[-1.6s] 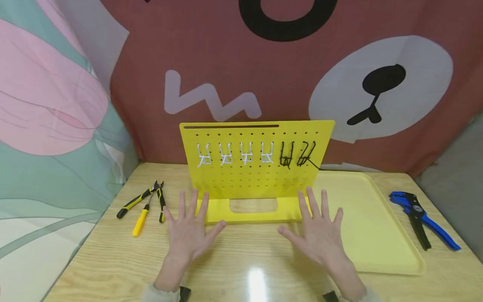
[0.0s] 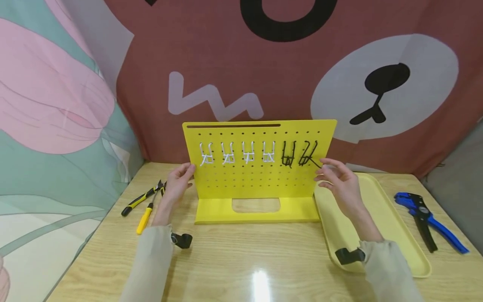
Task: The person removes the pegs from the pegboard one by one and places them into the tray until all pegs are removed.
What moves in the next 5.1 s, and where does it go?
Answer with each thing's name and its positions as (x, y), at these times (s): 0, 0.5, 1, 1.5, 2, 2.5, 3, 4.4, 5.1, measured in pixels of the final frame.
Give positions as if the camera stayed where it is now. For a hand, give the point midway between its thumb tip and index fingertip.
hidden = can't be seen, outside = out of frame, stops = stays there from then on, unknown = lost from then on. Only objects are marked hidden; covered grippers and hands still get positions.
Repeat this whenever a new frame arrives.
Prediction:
black wire peg hook: (309, 154) (307, 155) (311, 161) (321, 174) (334, 182) (331, 188) (331, 192) hidden (332, 192)
right hand: (323, 165) (316, 168) (327, 167) (341, 172) (350, 173) (342, 177) (340, 179) (313, 176) (294, 163)

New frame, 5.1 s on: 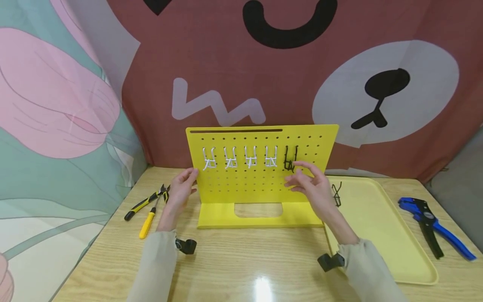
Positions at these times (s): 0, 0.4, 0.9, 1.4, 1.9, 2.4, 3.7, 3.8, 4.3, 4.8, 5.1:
black wire peg hook: (291, 159) (291, 159) (290, 159) (288, 162) (295, 171) (306, 181) (362, 183) (360, 187) (352, 197) stops
right hand: (297, 167) (294, 166) (292, 171) (295, 171) (311, 172) (325, 178) (379, 175) (377, 179) (363, 186) (357, 184) (357, 183)

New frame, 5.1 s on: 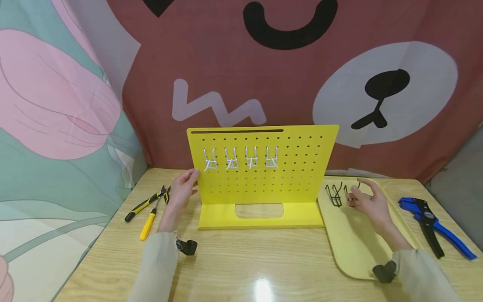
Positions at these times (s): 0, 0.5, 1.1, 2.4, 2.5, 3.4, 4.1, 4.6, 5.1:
white wire peg hook: (272, 159) (272, 159) (272, 159) (272, 159) (271, 159) (272, 171) (295, 196) (331, 207) (367, 208)
right hand: (358, 183) (319, 185) (289, 181) (274, 165) (274, 166) (282, 172) (307, 189) (340, 200) (375, 199)

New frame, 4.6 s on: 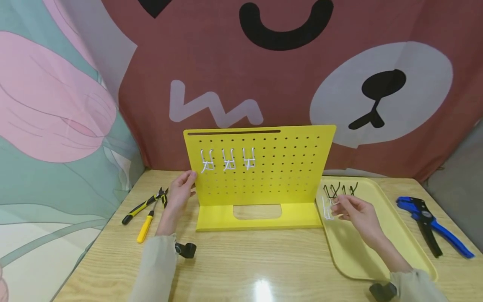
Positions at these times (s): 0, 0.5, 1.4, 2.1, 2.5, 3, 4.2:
white wire peg hook: (329, 208) (365, 208) (366, 199) stops
right hand: (338, 200) (373, 199) (375, 191) (380, 174) (334, 176) (274, 195) (245, 169)

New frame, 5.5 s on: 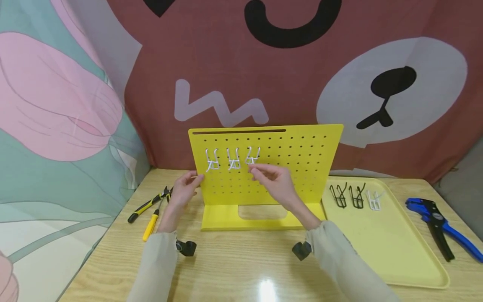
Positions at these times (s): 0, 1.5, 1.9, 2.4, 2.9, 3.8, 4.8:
white wire peg hook: (253, 158) (290, 193) (313, 204) (343, 221) stops
right hand: (253, 169) (299, 188) (322, 198) (350, 210) (353, 215) (349, 202) (268, 197)

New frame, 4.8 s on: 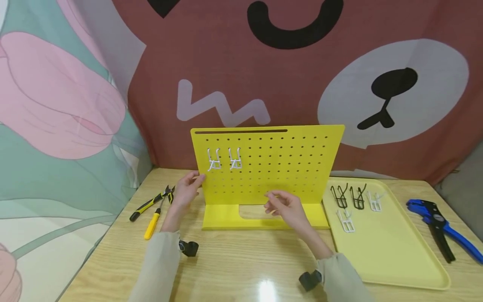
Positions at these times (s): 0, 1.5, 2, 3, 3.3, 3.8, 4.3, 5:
white wire peg hook: (235, 160) (234, 158) (233, 158) (259, 179) (273, 185) (299, 192) (341, 202) (366, 222)
right hand: (270, 197) (228, 169) (228, 172) (260, 181) (275, 184) (307, 188) (351, 191) (373, 211)

